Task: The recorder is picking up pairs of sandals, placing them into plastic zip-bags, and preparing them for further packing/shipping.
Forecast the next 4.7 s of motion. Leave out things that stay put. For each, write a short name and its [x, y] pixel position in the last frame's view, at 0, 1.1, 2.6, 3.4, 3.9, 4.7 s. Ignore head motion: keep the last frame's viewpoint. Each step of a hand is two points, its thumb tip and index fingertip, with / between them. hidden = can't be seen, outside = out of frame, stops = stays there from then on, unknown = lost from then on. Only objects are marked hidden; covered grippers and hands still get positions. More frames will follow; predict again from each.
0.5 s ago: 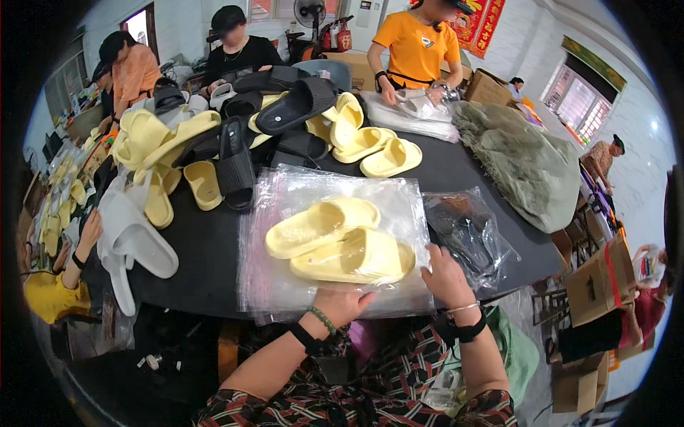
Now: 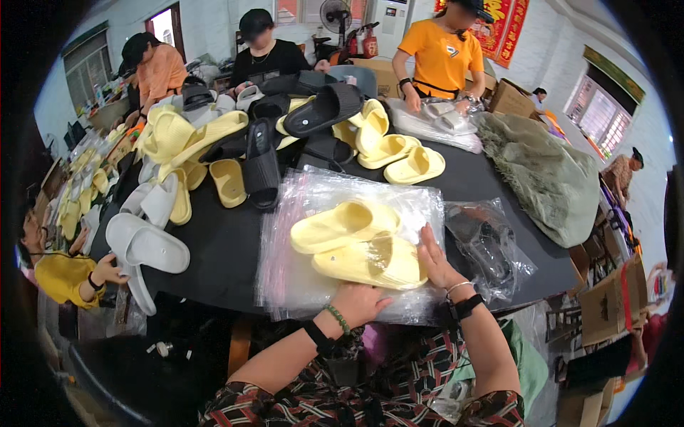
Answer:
pair of yellow sandals: [358, 246] [360, 250] [345, 239] [317, 239] [286, 234] [390, 242]
left hand: [389, 301]/[386, 286] [327, 225]/[316, 200] [348, 234]/[329, 224] [316, 234]/[296, 231] [279, 226]/[264, 224] [401, 234]/[383, 235]
right hand: [419, 248]/[427, 226] [423, 247]/[424, 227] [418, 252]/[430, 235] [412, 229]/[425, 201] [399, 292]/[416, 248] [414, 292]/[441, 244]

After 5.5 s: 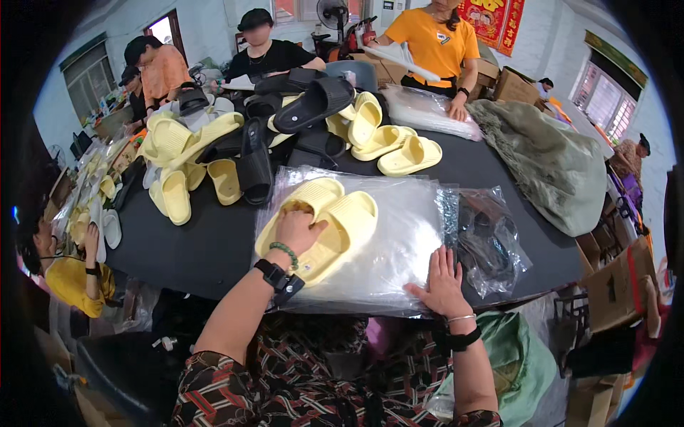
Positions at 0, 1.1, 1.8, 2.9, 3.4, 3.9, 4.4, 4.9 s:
pair of yellow sandals: [318, 227] [201, 206] [133, 211] stops
black sandals in a clear bag: [486, 240] [486, 240] [486, 240] [486, 240] [486, 240] [481, 228] [487, 216] [362, 225]
left hand: [327, 225]/[310, 230] [199, 212]/[190, 214] [175, 227]/[167, 230] [271, 236]/[260, 215] [337, 279]/[336, 254] [335, 280]/[334, 254] [334, 276]/[334, 251] [347, 281]/[347, 260]

